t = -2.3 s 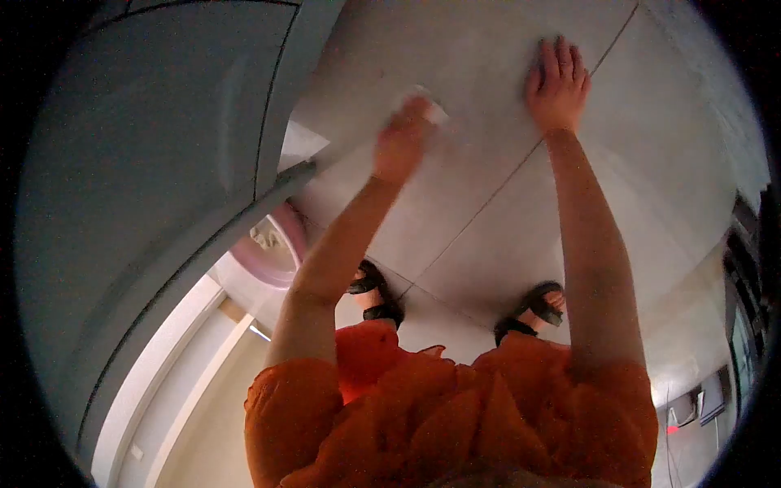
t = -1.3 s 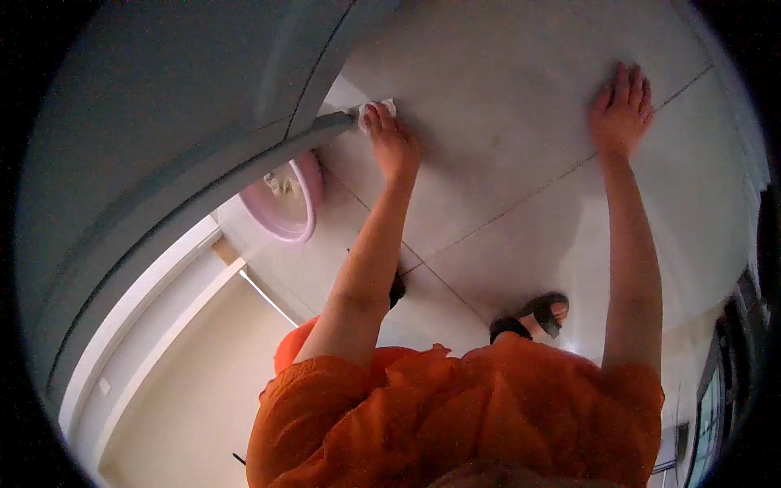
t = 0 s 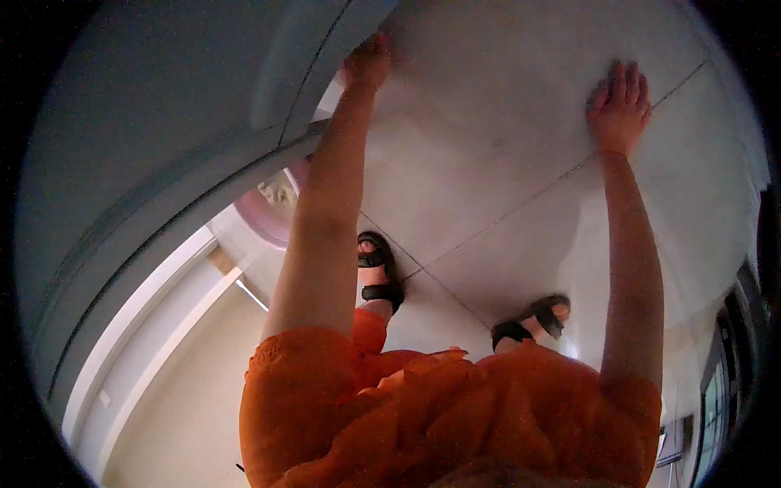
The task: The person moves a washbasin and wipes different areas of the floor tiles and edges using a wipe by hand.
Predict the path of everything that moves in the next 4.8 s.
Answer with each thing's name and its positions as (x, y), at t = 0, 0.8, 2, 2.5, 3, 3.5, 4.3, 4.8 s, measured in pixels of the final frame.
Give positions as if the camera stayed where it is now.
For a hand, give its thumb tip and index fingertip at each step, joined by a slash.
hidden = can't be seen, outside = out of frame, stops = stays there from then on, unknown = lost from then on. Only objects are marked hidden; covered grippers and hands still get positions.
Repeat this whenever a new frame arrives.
white wipe: (354, 66) (372, 48) (413, 121) (419, 118) (504, 38) (439, 110) (453, 167) (430, 140)
left hand: (394, 45)/(379, 38) (393, 69)/(386, 52) (410, 131)/(411, 113) (417, 129)/(406, 104) (494, 43)/(498, 36) (434, 113)/(440, 98) (451, 173)/(446, 163) (430, 147)/(426, 139)
right hand: (606, 81)/(620, 61) (607, 83)/(621, 63) (600, 89)/(611, 67) (601, 223)/(604, 203) (547, 397)/(555, 386) (514, 372)/(520, 360) (482, 348)/(485, 336) (474, 335)/(476, 324)

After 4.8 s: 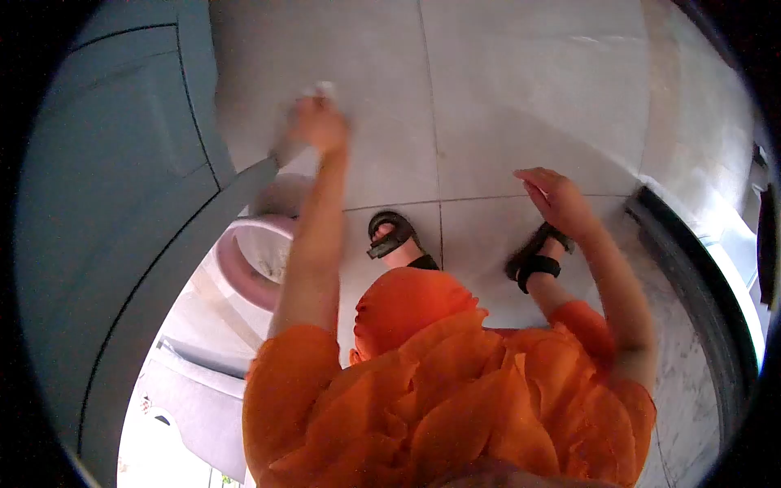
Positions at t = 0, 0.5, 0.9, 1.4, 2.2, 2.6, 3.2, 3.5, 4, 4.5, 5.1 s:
white wipe: (322, 93) (333, 87) (327, 98) (348, 69) (537, 209) (612, 181) (589, 146) (611, 113) (532, 94) (586, 123) (451, 126)
left hand: (328, 97)/(320, 95) (328, 104)/(329, 87) (328, 117)/(323, 98) (345, 78)/(338, 77) (507, 212)/(525, 182) (519, 248)/(540, 223) (545, 293)/(572, 263) (552, 289)/(575, 256) (517, 294)/(533, 256) (483, 306)/(488, 277) (432, 369)/(434, 340)
right hand: (532, 188)/(521, 175) (509, 179)/(499, 168) (497, 171)/(486, 160) (530, 181)/(519, 169) (546, 208)/(539, 199) (607, 185)/(616, 180) (590, 163)/(596, 150) (600, 129)/(611, 118) (526, 119)/(531, 97) (578, 132)/(580, 133) (466, 129)/(454, 114)

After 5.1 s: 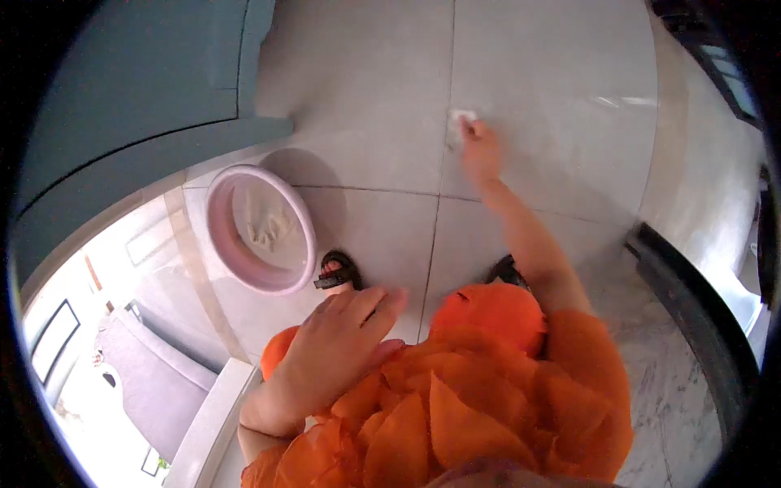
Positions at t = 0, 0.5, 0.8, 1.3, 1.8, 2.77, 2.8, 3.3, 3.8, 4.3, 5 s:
white wipe: (461, 124) (435, 178) (515, 121) (500, 178) (553, 305) (617, 251) (620, 241) (598, 294) (563, 359) (562, 343) (569, 213)
left hand: (390, 342)/(400, 298) (371, 356)/(394, 318) (351, 381)/(387, 358) (361, 431)/(402, 419) (426, 426)/(445, 406) (418, 379)/(426, 357) (419, 379)/(426, 356) (386, 372)/(393, 350) (408, 375)/(415, 350) (440, 388)/(451, 365) (370, 386)/(375, 363)
right hand: (475, 130)/(467, 114) (448, 172)/(449, 162) (519, 134)/(518, 117) (494, 190)/(499, 177) (544, 311)/(549, 309) (606, 260)/(618, 252) (613, 248)/(624, 239) (586, 300)/(597, 290) (557, 346)/(563, 348) (553, 324)/(558, 327) (560, 218)/(570, 210)

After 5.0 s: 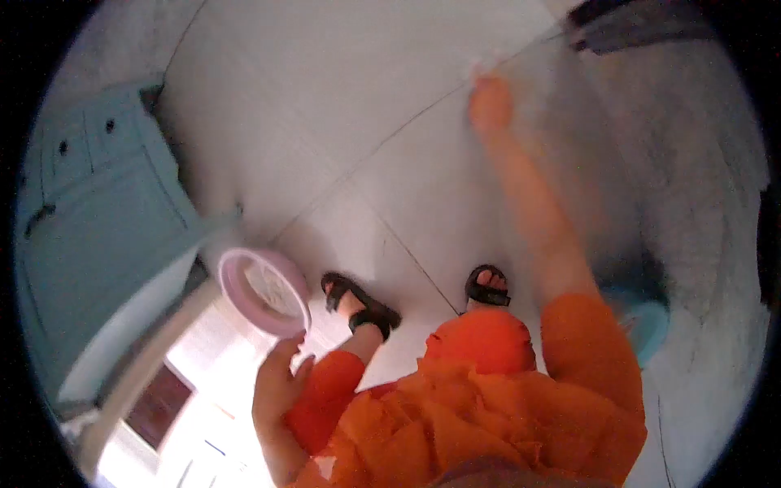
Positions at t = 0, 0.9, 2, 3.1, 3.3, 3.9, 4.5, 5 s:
white wipe: (480, 72) (317, 241) (270, 344) (500, 181) (373, 175) (407, 131) (380, 154) (402, 185)
pink washbasin with a rag inside: (265, 293) (281, 274) (260, 346) stops
left hand: (307, 362)/(300, 336) (262, 316)/(253, 315) (259, 357)/(260, 356) (241, 370)/(237, 361) (249, 382)/(242, 371) (287, 349)/(281, 333) (295, 355)/(290, 339) (296, 356)/(289, 337)
right hand: (476, 84)/(478, 68) (325, 243)/(314, 236) (266, 346)/(262, 337) (480, 176)/(491, 170) (376, 194)/(373, 178) (400, 152)/(401, 133) (393, 176)/(382, 159) (415, 195)/(398, 178)

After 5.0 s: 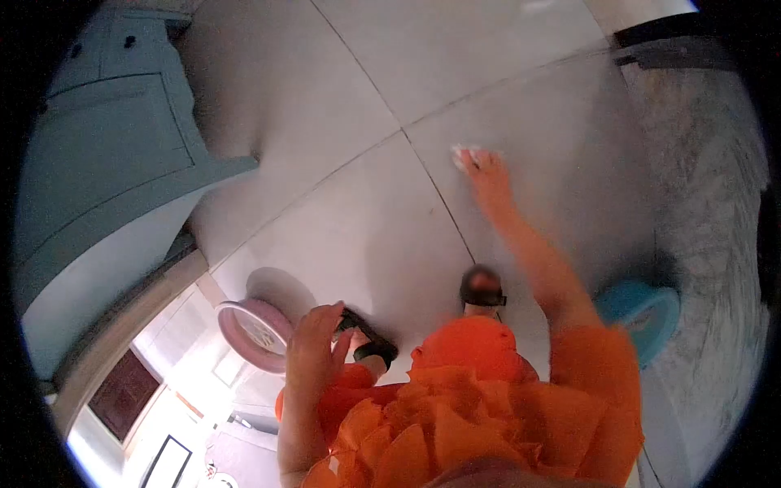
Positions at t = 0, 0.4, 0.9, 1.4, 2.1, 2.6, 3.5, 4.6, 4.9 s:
white wipe: (465, 156) (526, 80) (501, 92) (505, 93) (533, 83) (544, 89) (572, 63) (434, 133) (488, 83)
left hand: (347, 331)/(342, 306) (349, 333)/(341, 311) (351, 341)/(344, 318) (362, 334)/(356, 308) (362, 341)/(355, 320) (363, 339)/(355, 316) (336, 336)/(330, 318) (350, 344)/(345, 320) (338, 345)/(332, 323)
right hand: (475, 169)/(463, 149) (522, 93)/(530, 84) (504, 104)/(509, 87) (512, 107)/(507, 91) (543, 97)/(539, 78) (554, 104)/(548, 87) (564, 73)/(566, 59) (439, 150)/(444, 134) (480, 102)/(483, 96)

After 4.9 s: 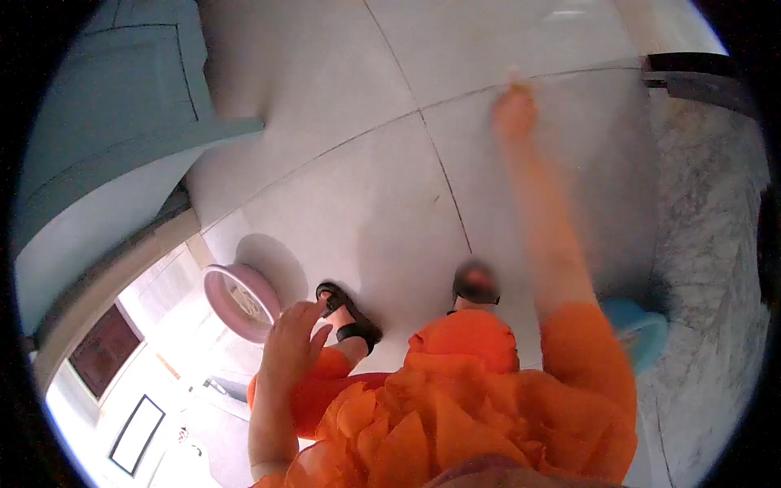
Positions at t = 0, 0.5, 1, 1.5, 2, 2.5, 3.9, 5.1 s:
white wipe: (515, 79) (516, 125) (572, 181) (602, 275) (593, 142) (453, 190) (529, 158) (463, 159)
left hand: (325, 328)/(321, 304) (324, 341)/(320, 313) (340, 330)/(342, 303) (351, 310)/(354, 285) (372, 300)/(377, 276) (404, 313)/(408, 289) (380, 304)/(385, 279) (270, 345)/(266, 327)
right hand: (504, 97)/(508, 91) (507, 147)/(513, 128) (561, 193)/(563, 189) (586, 279)/(596, 275) (585, 147)/(590, 142) (461, 204)/(457, 188) (533, 169)/(537, 156) (462, 172)/(463, 151)

